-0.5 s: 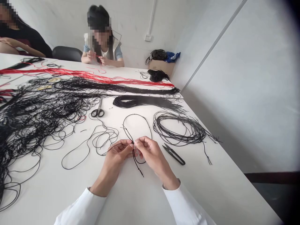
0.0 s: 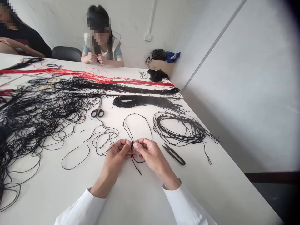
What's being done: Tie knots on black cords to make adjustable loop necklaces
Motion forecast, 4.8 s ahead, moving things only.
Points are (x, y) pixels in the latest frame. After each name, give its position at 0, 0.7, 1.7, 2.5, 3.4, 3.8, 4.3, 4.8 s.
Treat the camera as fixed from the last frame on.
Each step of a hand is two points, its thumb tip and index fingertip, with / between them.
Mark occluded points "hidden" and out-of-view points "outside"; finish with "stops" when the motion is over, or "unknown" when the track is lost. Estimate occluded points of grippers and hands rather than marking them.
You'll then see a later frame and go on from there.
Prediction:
left hand: (133, 140)/(132, 146) (134, 141)/(134, 146) (133, 142)/(134, 146) (138, 144)/(136, 149) (131, 138)/(133, 142) (132, 141)/(130, 145) (131, 140)/(131, 144) (122, 136)/(122, 140)

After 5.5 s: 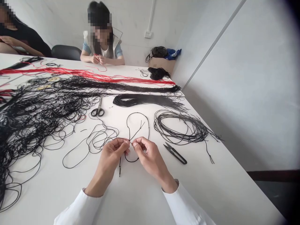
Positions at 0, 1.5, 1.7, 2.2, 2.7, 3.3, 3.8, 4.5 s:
left hand: (131, 141)/(130, 146) (134, 141)/(132, 148) (132, 140)/(131, 147) (134, 148)/(131, 154) (134, 142)/(134, 143) (134, 141)/(133, 146) (133, 141)/(132, 145) (136, 142)/(134, 145)
right hand: (134, 143)/(132, 148) (135, 143)/(134, 149) (134, 144)/(133, 149) (126, 144)/(122, 142) (132, 134)/(133, 137) (134, 142)/(135, 144) (135, 143)/(134, 147) (136, 140)/(137, 142)

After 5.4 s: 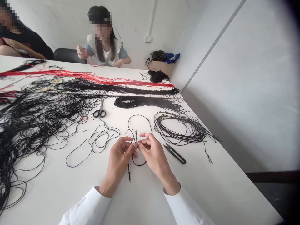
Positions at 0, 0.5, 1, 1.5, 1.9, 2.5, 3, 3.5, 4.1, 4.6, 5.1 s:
black cord loop necklace: (135, 143) (134, 143) (132, 143) (131, 142) (131, 144) (132, 143) (128, 139) stops
left hand: (137, 142)/(132, 141) (137, 141)/(134, 144) (132, 137)/(130, 142) (128, 134)/(126, 140) (128, 135)/(127, 141) (134, 139)/(133, 146) (128, 136)/(127, 144) stops
right hand: (139, 142)/(139, 137) (141, 139)/(141, 136) (144, 135)/(142, 140) (142, 136)/(140, 141) (133, 144)/(134, 151) (136, 142)/(135, 147) (112, 177)/(128, 188) (106, 188)/(121, 191) (107, 189)/(121, 190) (104, 193)/(119, 191) (104, 193)/(119, 191)

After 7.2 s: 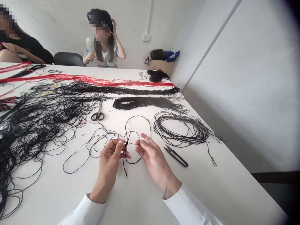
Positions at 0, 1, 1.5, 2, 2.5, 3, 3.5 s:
black cord loop necklace: (127, 144) (134, 146) (131, 138) (133, 145) (129, 150) stops
left hand: (126, 139)/(125, 147) (130, 142)/(127, 144) (159, 176)/(161, 183) (166, 177)/(169, 176) (171, 189)/(170, 178) (169, 183)/(170, 178) (169, 185)/(169, 178)
right hand: (141, 139)/(140, 134) (137, 139)/(135, 141) (133, 132)/(132, 134) (132, 146)/(132, 147) (130, 147)/(130, 152) (132, 150)/(131, 151) (130, 155)/(131, 150)

